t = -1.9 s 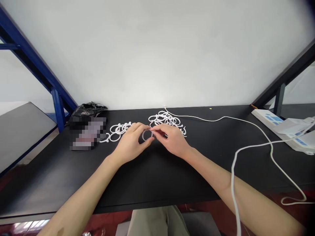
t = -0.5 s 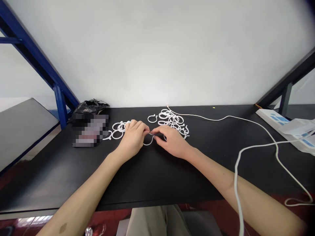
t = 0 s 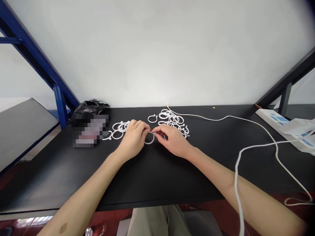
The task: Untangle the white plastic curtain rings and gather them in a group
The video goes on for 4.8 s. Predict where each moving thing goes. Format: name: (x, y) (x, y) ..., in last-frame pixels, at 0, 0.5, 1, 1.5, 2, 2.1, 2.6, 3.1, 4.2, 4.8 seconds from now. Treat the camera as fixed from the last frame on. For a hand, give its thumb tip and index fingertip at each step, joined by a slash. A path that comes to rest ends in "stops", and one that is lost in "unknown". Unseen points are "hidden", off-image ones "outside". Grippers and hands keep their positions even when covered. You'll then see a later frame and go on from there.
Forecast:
white plastic curtain ring: hidden hidden hidden (161, 123) (160, 125) (161, 123) (155, 128) (155, 130) (153, 130) (140, 123)
left hand: (148, 129)/(149, 133) (156, 135)/(153, 129) (136, 126)/(133, 119) (149, 129)/(148, 127) (149, 131)/(150, 128) (149, 131)/(150, 128) (150, 125)/(152, 132) (153, 126)/(154, 130) (152, 134)/(152, 135) (142, 128)/(141, 129)
right hand: (157, 134)/(151, 134) (160, 130)/(156, 130) (164, 129)/(164, 124) (162, 129)/(161, 129) (165, 123)/(164, 124) (165, 122)/(164, 123) (160, 127)/(158, 128) (158, 132)/(160, 136) (160, 128)/(157, 128) (159, 129)/(159, 126)

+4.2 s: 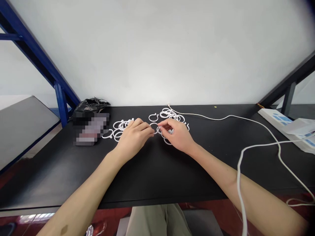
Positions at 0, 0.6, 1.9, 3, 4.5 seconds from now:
white plastic curtain ring: (154, 128) (141, 122) hidden hidden hidden
white plastic curtain ring: hidden hidden (159, 133) (158, 128) (162, 127)
left hand: (152, 133)/(153, 134) (143, 127)/(141, 128) (153, 126)/(152, 131) (147, 122)/(148, 126) (153, 132)/(154, 132)
right hand: (161, 127)/(158, 127) (160, 128)/(159, 125) (155, 135)/(155, 133) (162, 127)/(158, 126) (161, 126)/(157, 122)

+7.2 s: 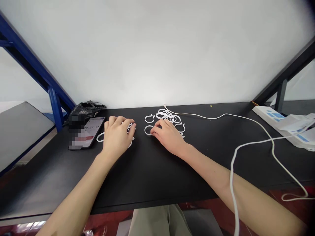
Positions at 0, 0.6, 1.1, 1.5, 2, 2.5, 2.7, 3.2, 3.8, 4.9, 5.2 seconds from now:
white plastic curtain ring: (149, 130) (150, 125) (149, 129) (150, 130) (131, 126) hidden hidden hidden hidden hidden hidden
white plastic curtain ring: (149, 119) (149, 119) (149, 119) (149, 119) (149, 119) (149, 119) (149, 119) (148, 128) (141, 132) (150, 128) (150, 129)
left hand: (132, 124)/(130, 121) (144, 128)/(145, 128) (145, 132)/(150, 134) (149, 133)/(151, 135) (130, 127)/(130, 126) (141, 134)/(132, 120) (141, 130)/(134, 120) (140, 125)/(140, 129) (140, 126)/(144, 127) (147, 132)/(148, 133) (146, 131)/(147, 134)
right hand: (154, 132)/(152, 134) (156, 127)/(154, 119) (157, 127)/(152, 124) (158, 126)/(154, 126) (148, 136)/(148, 124) (149, 135)/(148, 123) (149, 134)/(147, 123) (149, 134)/(147, 135) (152, 127)/(152, 125) (157, 124)/(152, 124) (157, 125)/(152, 125)

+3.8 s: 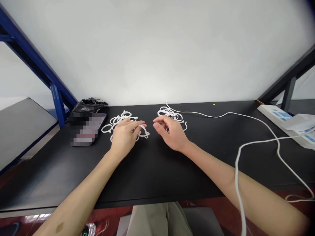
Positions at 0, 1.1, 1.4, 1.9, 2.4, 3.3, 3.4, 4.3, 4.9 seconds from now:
white plastic curtain ring: (143, 130) (151, 126) (151, 127) (152, 129) (132, 122) hidden hidden hidden hidden
white plastic curtain ring: hidden hidden hidden hidden (165, 129) (148, 122) (149, 123) (148, 127) (149, 126)
left hand: (141, 124)/(145, 125) (148, 130)/(149, 131) (148, 129)/(148, 132) (150, 131)/(150, 134) (134, 126)/(134, 126) (145, 121)/(145, 125) (146, 122)/(146, 127) (143, 125)/(144, 126) (143, 126)/(143, 130)
right hand: (153, 125)/(154, 123) (159, 122)/(154, 122) (158, 124)/(153, 123) (160, 123)/(154, 125) (165, 132)/(166, 131) (156, 128)/(154, 116) (156, 129)/(153, 119) (155, 129)/(151, 126) (156, 124)/(153, 123)

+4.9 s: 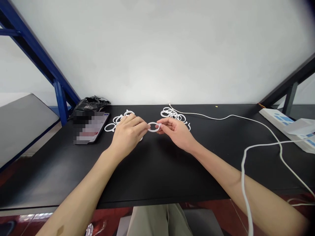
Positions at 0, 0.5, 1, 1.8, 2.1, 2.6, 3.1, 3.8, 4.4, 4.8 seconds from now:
white plastic curtain ring: (154, 127) (151, 124) (142, 128) hidden hidden hidden hidden hidden hidden hidden
white plastic curtain ring: hidden hidden (174, 128) (162, 127) (161, 128) (160, 132) (166, 121) (163, 122) (150, 128) (151, 128)
white plastic curtain ring: hidden hidden hidden (160, 133) (164, 133) (156, 130) (157, 133) (159, 142) (148, 138) (148, 138)
left hand: (148, 126)/(147, 130) (150, 129)/(148, 130) (147, 128)/(143, 128) (159, 135)/(160, 135) (159, 137)/(159, 137) (155, 134)/(153, 136) (152, 131)/(152, 133) (155, 135)/(155, 137) (145, 125)/(144, 128) (145, 125)/(145, 129)
right hand: (160, 125)/(157, 124) (166, 122)/(162, 118) (169, 129)/(172, 131) (164, 119)/(163, 123) (161, 123)/(159, 121) (162, 125)/(159, 124) (170, 118)/(168, 117) (170, 118)/(165, 118) (157, 131)/(154, 124) (158, 128)/(156, 126)

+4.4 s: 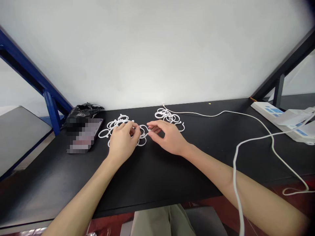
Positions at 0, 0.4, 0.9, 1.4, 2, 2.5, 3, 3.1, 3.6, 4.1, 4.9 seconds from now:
white plastic curtain ring: (179, 127) (179, 127) (179, 127) (179, 127) (155, 134) (149, 131) (148, 133) (148, 133) (137, 131) hidden hidden
white plastic curtain ring: hidden hidden hidden hidden hidden hidden hidden hidden (175, 117) (154, 124) (145, 134)
left hand: (138, 128)/(138, 131) (138, 129)/(138, 132) (140, 129)/(140, 135) (132, 127)/(127, 135) (148, 134)/(146, 135) (149, 137)/(145, 138) (150, 137)/(145, 138) (150, 137)/(145, 138) (140, 131)/(133, 134) (145, 130)/(142, 127) (141, 129)/(145, 129)
right hand: (150, 133)/(146, 127) (150, 130)/(148, 128) (150, 129)/(150, 131) (176, 117)/(179, 118) (157, 127)/(159, 130) (153, 128)/(151, 125) (154, 130)/(151, 130) (153, 130)/(150, 130) (173, 116)/(172, 113) (160, 120)/(158, 119) (153, 134)/(142, 131)

